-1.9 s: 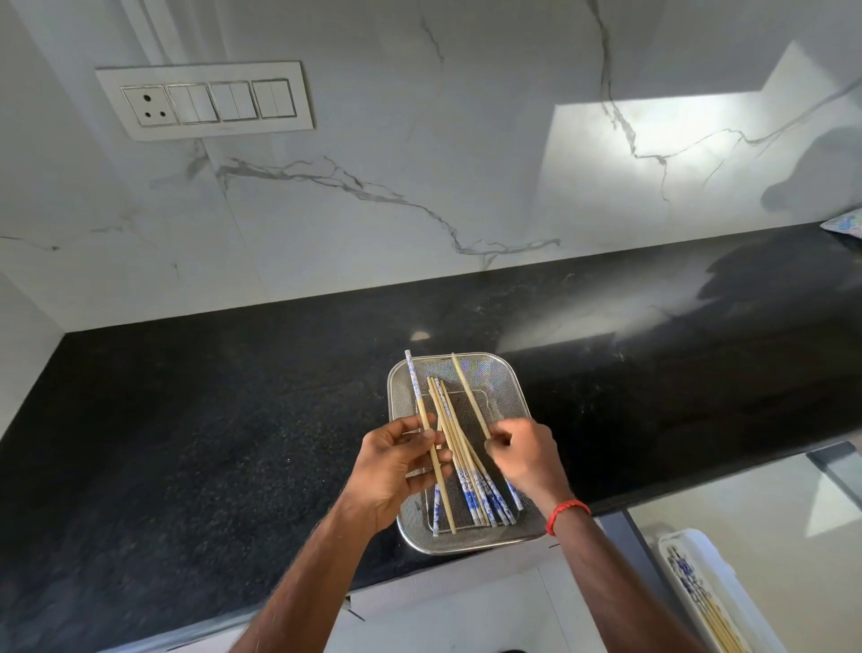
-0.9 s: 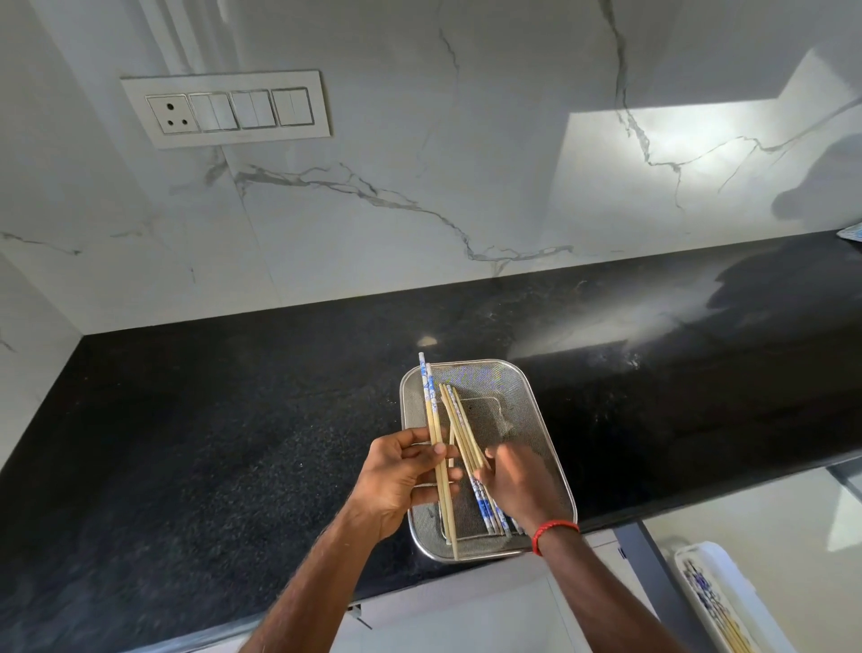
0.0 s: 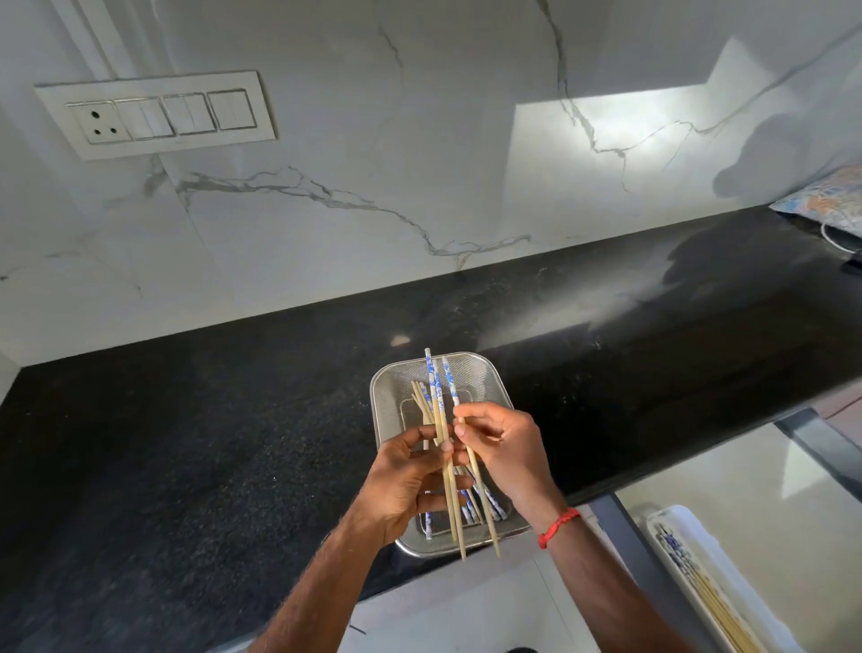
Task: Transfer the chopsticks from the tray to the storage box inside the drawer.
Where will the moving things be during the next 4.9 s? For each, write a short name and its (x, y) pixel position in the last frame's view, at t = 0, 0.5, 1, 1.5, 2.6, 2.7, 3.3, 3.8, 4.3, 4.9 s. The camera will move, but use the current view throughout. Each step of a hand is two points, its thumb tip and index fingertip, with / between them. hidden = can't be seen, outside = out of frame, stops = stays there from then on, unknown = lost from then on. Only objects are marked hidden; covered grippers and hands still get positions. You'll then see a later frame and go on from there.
bunch of blue-patterned wooden chopsticks: (450, 454) (511, 461) (623, 491) (721, 552) (747, 603) (740, 603) hidden hidden hidden hidden
left hand: (452, 449)/(454, 438) (520, 472)/(512, 450) (633, 512)/(628, 501) (723, 576)/(718, 564) (736, 623)/(728, 627) (730, 624)/(724, 630) (728, 633)/(731, 642) (720, 628)/(722, 637) (678, 559)/(673, 566) (473, 445)/(483, 444)
right hand: (460, 431)/(459, 411) (510, 444)/(520, 420) (626, 457)/(619, 451) (720, 525)/(710, 513) (748, 577)/(742, 576) (752, 577)/(737, 576) (753, 619)/(734, 618) (746, 631)/(730, 604) (708, 570)/(713, 563) (513, 450)/(520, 445)

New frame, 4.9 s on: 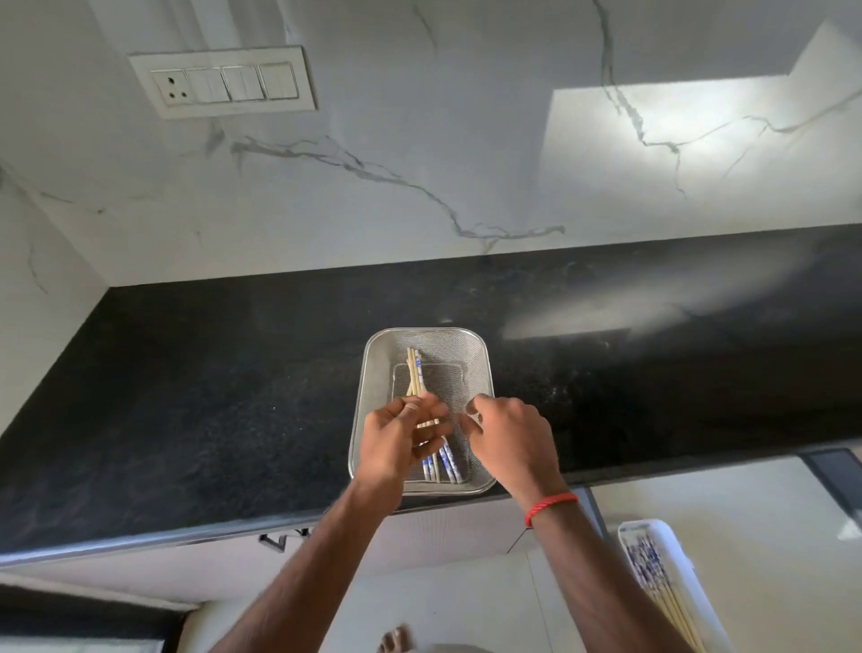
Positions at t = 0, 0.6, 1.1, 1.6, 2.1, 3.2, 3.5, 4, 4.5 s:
bunch of blue-patterned wooden chopsticks: hidden hidden (420, 357) (393, 429) (371, 404) (369, 403) (376, 398) (412, 402) (457, 433)
left hand: (425, 403)/(438, 405) (381, 379)/(395, 390) (392, 367)/(416, 390) (403, 409)/(410, 420) (375, 401)/(379, 391) (373, 398)/(377, 392) (380, 393)/(383, 388) (416, 403)/(420, 393) (464, 434)/(468, 422)
right hand: (463, 415)/(474, 414) (451, 443)/(444, 439) (435, 407)/(432, 392) (434, 392)/(428, 348) (423, 425)/(429, 429) (443, 438)/(443, 419) (465, 381)/(462, 370) (453, 338)/(450, 344) (475, 365)/(472, 365)

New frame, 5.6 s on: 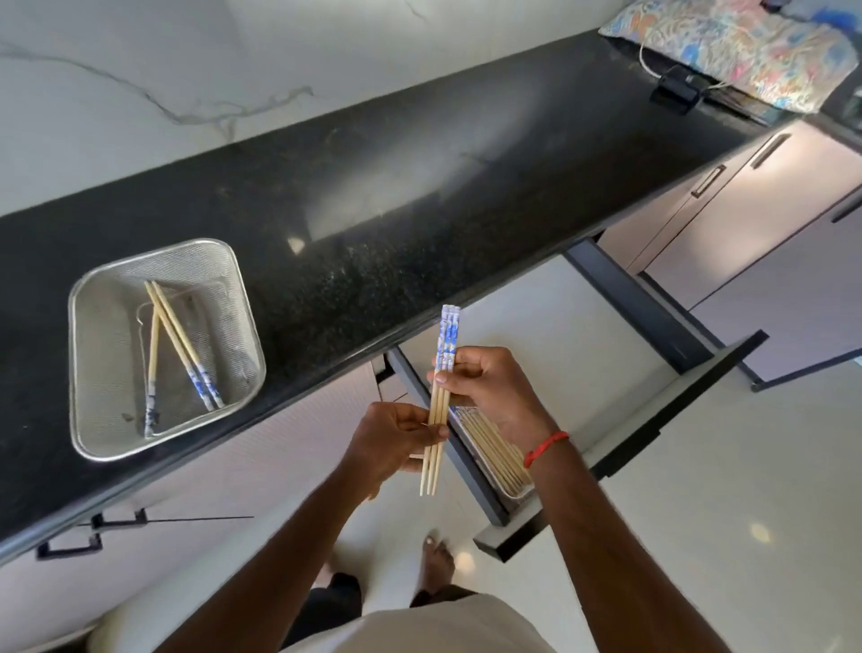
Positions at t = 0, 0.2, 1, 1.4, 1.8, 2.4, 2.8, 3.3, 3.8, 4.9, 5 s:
bunch of blue-patterned wooden chopsticks: (439, 399) (497, 375) (491, 424) hidden hidden hidden hidden hidden hidden hidden hidden
bunch of blue-patterned wooden chopsticks: (172, 353) (172, 353) (172, 353) (172, 353) (172, 353) (172, 353) (172, 353) (172, 353) (172, 353) (83, 345) (93, 367)
left hand: (447, 434)/(445, 425) (465, 441)/(457, 436) (408, 458)/(411, 459) (411, 459)/(414, 462) (401, 463)/(404, 467) (381, 468)/(385, 475) (378, 459)/(382, 465) (327, 417)/(335, 422) (180, 343)/(199, 350) (27, 324)/(89, 347) (55, 332)/(101, 352)
right hand: (440, 377)/(435, 367) (494, 360)/(492, 352) (490, 428)/(488, 429) (487, 430)/(478, 426) (491, 433)/(484, 425) (488, 428)/(478, 420) (488, 427)/(463, 425) (459, 420)/(456, 403) (254, 334)/(251, 324) (112, 334)/(83, 326) (95, 334)/(69, 327)

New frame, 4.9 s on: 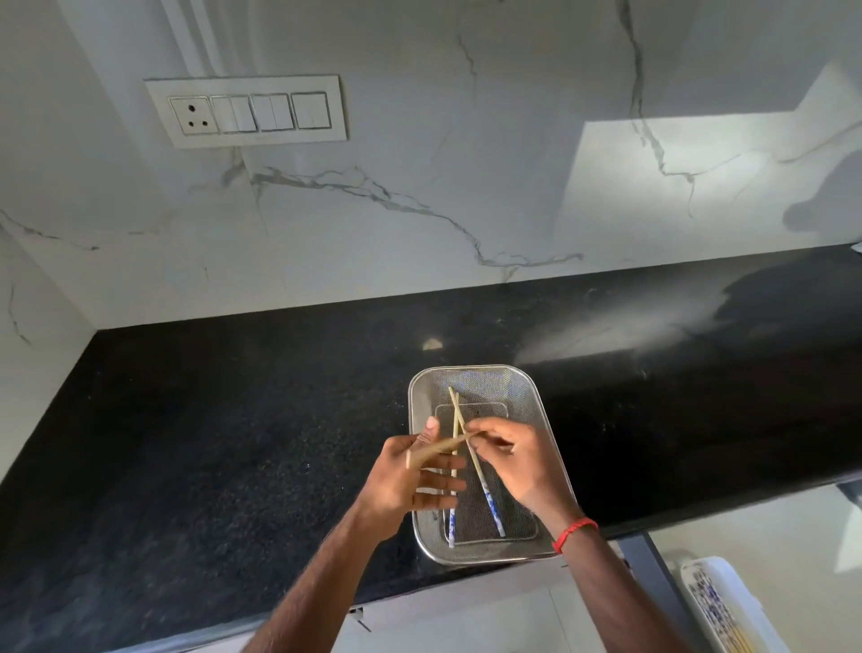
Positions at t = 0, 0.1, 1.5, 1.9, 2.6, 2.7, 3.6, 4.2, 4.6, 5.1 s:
bunch of blue-patterned wooden chopsticks: (444, 444) (457, 469) (450, 454) (431, 455) (468, 472) (499, 473) (748, 615) outside outside outside
left hand: (443, 423)/(462, 452) (459, 436)/(470, 459) (453, 442)/(465, 451) (439, 449)/(440, 448) (481, 463)/(486, 465) (504, 469)/(509, 471) (780, 619)/(775, 611) outside outside outside
right hand: (473, 443)/(462, 432) (470, 442)/(454, 430) (462, 439)/(442, 425) (459, 456)/(470, 432) (493, 446)/(493, 429) (511, 456)/(524, 430) (766, 570)/(762, 549) outside outside/(827, 646) outside/(798, 651)

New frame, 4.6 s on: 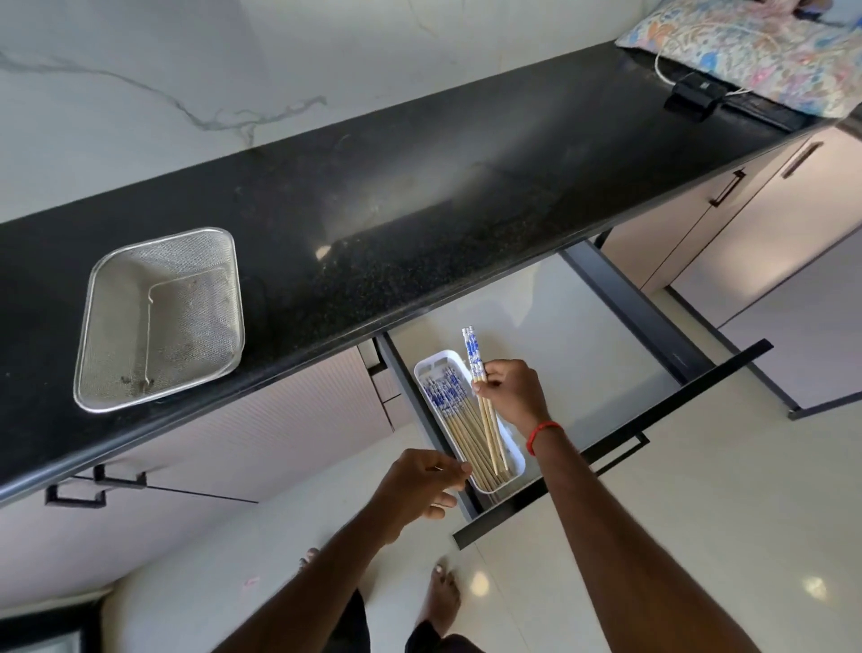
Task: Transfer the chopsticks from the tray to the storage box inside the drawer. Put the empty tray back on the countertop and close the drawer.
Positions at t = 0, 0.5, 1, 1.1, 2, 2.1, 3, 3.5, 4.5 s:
bunch of blue-patterned wooden chopsticks: (485, 401) (477, 419) hidden hidden hidden hidden hidden hidden hidden
dark-framed kitchen drawer: (558, 372) (558, 372) (558, 372) (558, 372) (558, 372) (558, 372) (558, 372) (558, 372) (515, 322)
left hand: (468, 466)/(466, 473) (470, 506)/(461, 502) (472, 509)/(465, 509) (468, 506)/(461, 508) (445, 495)/(441, 499) (444, 494)/(439, 497) (461, 522)/(454, 524) (473, 539)/(460, 520) (420, 450)/(410, 437)
right hand: (473, 391)/(475, 383) (485, 408)/(472, 395) (463, 451)/(471, 445) (470, 455)/(482, 457) (476, 422)/(471, 416) (475, 417)/(472, 411) (479, 430)/(478, 432) (521, 451)/(529, 441) (473, 418)/(470, 412)

